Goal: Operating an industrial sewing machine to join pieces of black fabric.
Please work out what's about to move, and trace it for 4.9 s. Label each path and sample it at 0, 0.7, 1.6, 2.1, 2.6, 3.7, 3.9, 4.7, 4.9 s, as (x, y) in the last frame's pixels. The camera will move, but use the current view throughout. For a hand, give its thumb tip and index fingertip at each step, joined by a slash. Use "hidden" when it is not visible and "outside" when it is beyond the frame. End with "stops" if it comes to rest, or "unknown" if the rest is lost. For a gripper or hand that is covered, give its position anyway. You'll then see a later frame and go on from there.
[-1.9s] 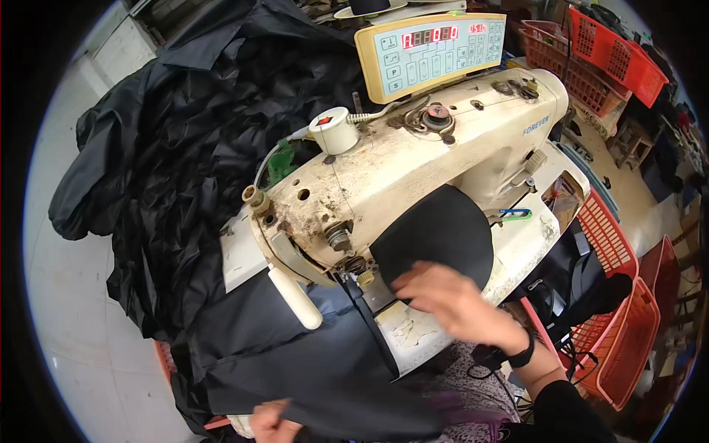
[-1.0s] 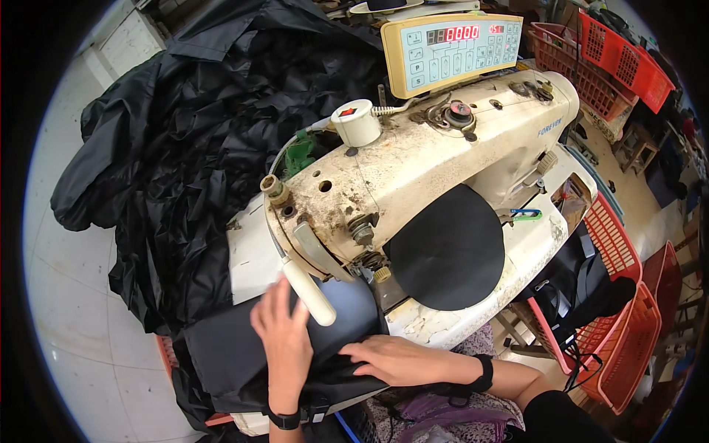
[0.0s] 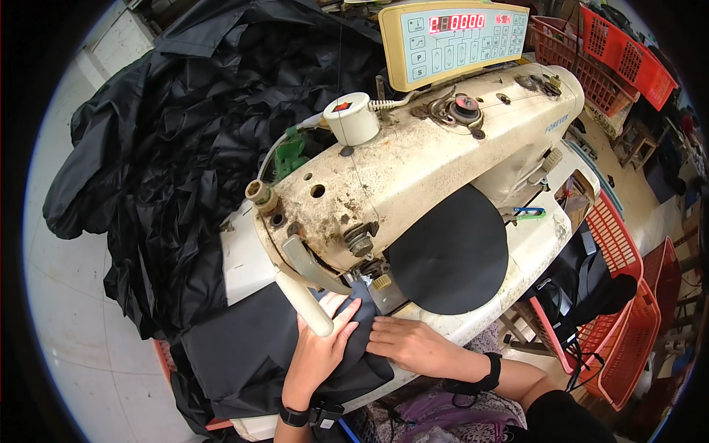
round black fabric piece: (310, 338) (310, 333) (309, 332) (308, 329) (314, 329) (295, 304) (295, 304) (295, 304) (291, 316)
left hand: (353, 326)/(357, 301) (319, 288)/(312, 288) (351, 302)/(341, 278) (348, 294)/(336, 276) (361, 330)/(348, 293) (387, 377)/(399, 360) outside (358, 384)/(371, 347) (329, 338)/(346, 303)
right hand: (386, 357)/(372, 347) (391, 353)/(369, 345) (384, 352)/(369, 339) (379, 347)/(365, 334) (384, 350)/(381, 335) (388, 373)/(396, 364) (387, 375)/(389, 367) (384, 378)/(394, 366) (382, 385)/(399, 370)

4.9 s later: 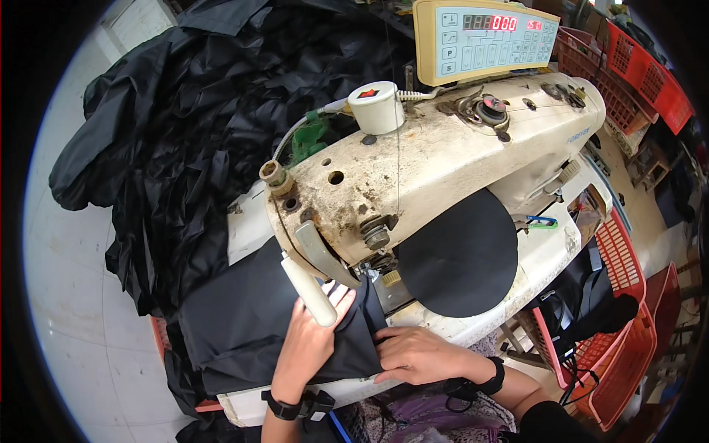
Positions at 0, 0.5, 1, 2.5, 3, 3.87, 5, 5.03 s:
black fabric sleeve: (233, 330) (226, 334) (228, 331) (238, 357) (231, 343) (234, 344) (243, 348) (243, 348)
round black fabric piece: (294, 305) (292, 314) (293, 314) (299, 302) (292, 316) (289, 311) (290, 319) (290, 319)
left hand: (329, 329)/(350, 296) (355, 319)/(362, 303) (358, 309)/(365, 295) (342, 315)/(358, 300) (359, 297)/(361, 290) (339, 302)/(351, 289) (354, 309)/(365, 291) (353, 309)/(364, 292)
right hand: (378, 382)/(397, 368) (378, 398)/(396, 384) (378, 391)/(397, 378) (398, 374)/(396, 371) (384, 350)/(385, 347) (374, 359)/(376, 345) (376, 338)/(376, 331) (377, 337)/(377, 330)

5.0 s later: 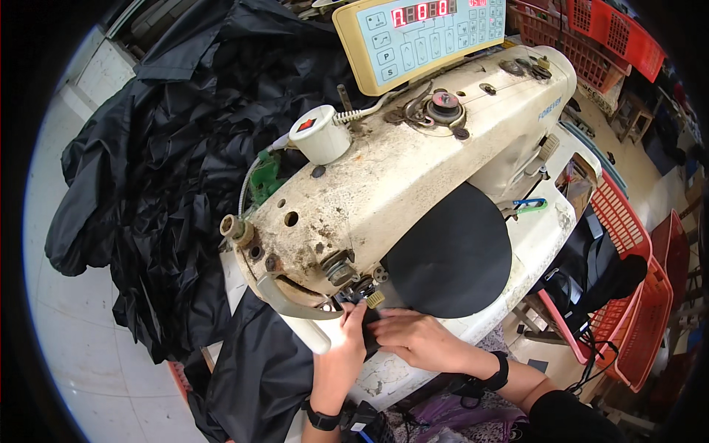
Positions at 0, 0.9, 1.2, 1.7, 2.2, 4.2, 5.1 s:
round black fabric piece: (294, 349) (300, 352) (308, 352) (305, 349) (306, 349) (299, 341) (301, 353)
left hand: (355, 327)/(361, 309) (353, 333)/(361, 317) (316, 327)/(322, 301) (354, 332)/(353, 322) (331, 331)/(346, 311) (330, 343)/(330, 336) (355, 347)/(368, 330)
right hand: (382, 351)/(381, 344) (394, 361)/(393, 352) (389, 360)/(387, 348) (400, 372)/(397, 364) (404, 369)/(400, 363) (393, 369)/(387, 362) (404, 360)/(397, 356)

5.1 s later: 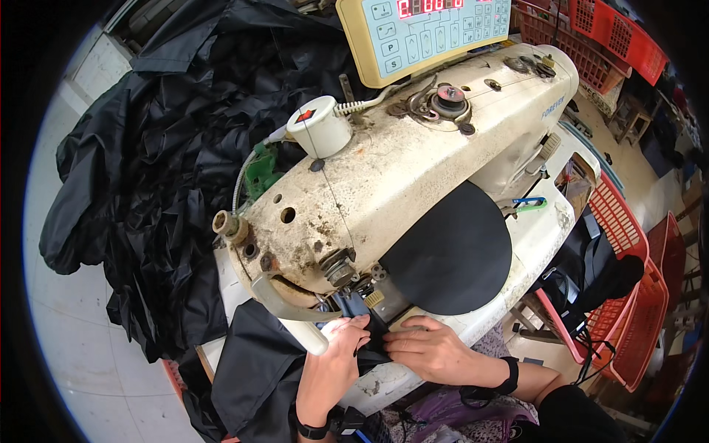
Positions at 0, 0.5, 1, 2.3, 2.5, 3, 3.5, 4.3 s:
black fabric sleeve: (253, 388) (249, 380) (243, 378) (246, 375) (242, 376) (241, 379) (250, 386) (250, 382)
round black fabric piece: (297, 352) (288, 343) (279, 343) (284, 345) (282, 346) (281, 346) (290, 351) (291, 348)
left hand: (352, 346)/(365, 328) (347, 336)/(355, 317) (337, 330)/(333, 325) (348, 321)/(343, 315) (332, 320)/(322, 300) (339, 350)/(339, 340) (350, 351)/(357, 336) (351, 336)/(358, 334)
right hand: (401, 359)/(394, 355) (386, 342)/(381, 338) (370, 367)/(366, 356) (381, 334)/(368, 323) (381, 331)/(366, 318) (377, 339)/(366, 334) (383, 339)/(372, 335) (378, 337)/(365, 321)

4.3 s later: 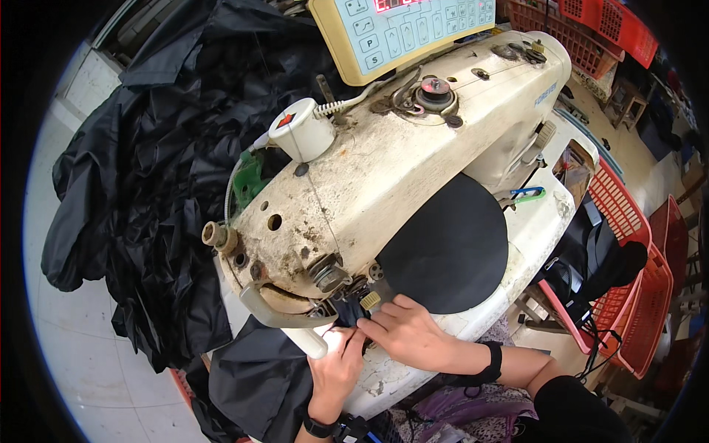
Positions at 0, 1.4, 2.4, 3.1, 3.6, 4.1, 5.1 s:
black fabric sleeve: (255, 388) (249, 391) (274, 395) (265, 380) (239, 384) (146, 260) (171, 337)
round black fabric piece: (294, 352) (296, 356) (297, 358) (286, 351) (253, 319) hidden hidden
left hand: (353, 337)/(359, 335) (357, 339)/(366, 308) (368, 325)/(364, 307) (358, 339)/(357, 324) (278, 366)/(257, 343) (49, 256)/(54, 238) (353, 426)/(349, 431)
right hand: (379, 337)/(365, 322) (385, 344)/(379, 334) (384, 325)/(374, 307) (380, 325)/(373, 316) (381, 324)/(376, 320) (375, 327)/(371, 324) (376, 314)/(371, 312)

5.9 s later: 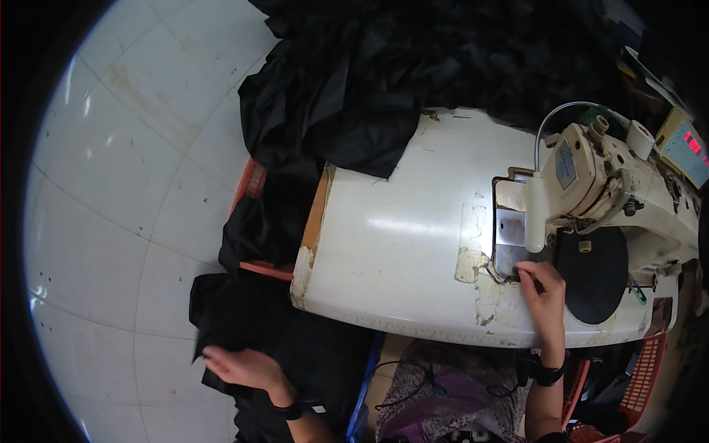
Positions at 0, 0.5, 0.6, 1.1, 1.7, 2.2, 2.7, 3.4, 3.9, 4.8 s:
black fabric sleeve: (260, 332) (327, 293) (315, 292) (371, 225) (373, 243) (374, 260) (391, 294) (381, 252) (395, 243) hidden
left hand: (212, 346)/(214, 334) (431, 329)/(455, 308) (440, 319)/(460, 298) (454, 310)/(470, 242) (357, 291)/(370, 275) (381, 319)/(404, 294) (471, 224)/(452, 214) (460, 257)/(477, 238) (497, 236)/(499, 223) unknown
right hand: (521, 275)/(520, 268) (432, 330)/(450, 272) (436, 330)/(433, 293) (461, 280)/(459, 262) (450, 330)/(455, 317) (439, 324)/(429, 304) (379, 372)/(361, 346) (444, 342)/(431, 329) (486, 327)/(482, 314) (577, 273)/(582, 276)

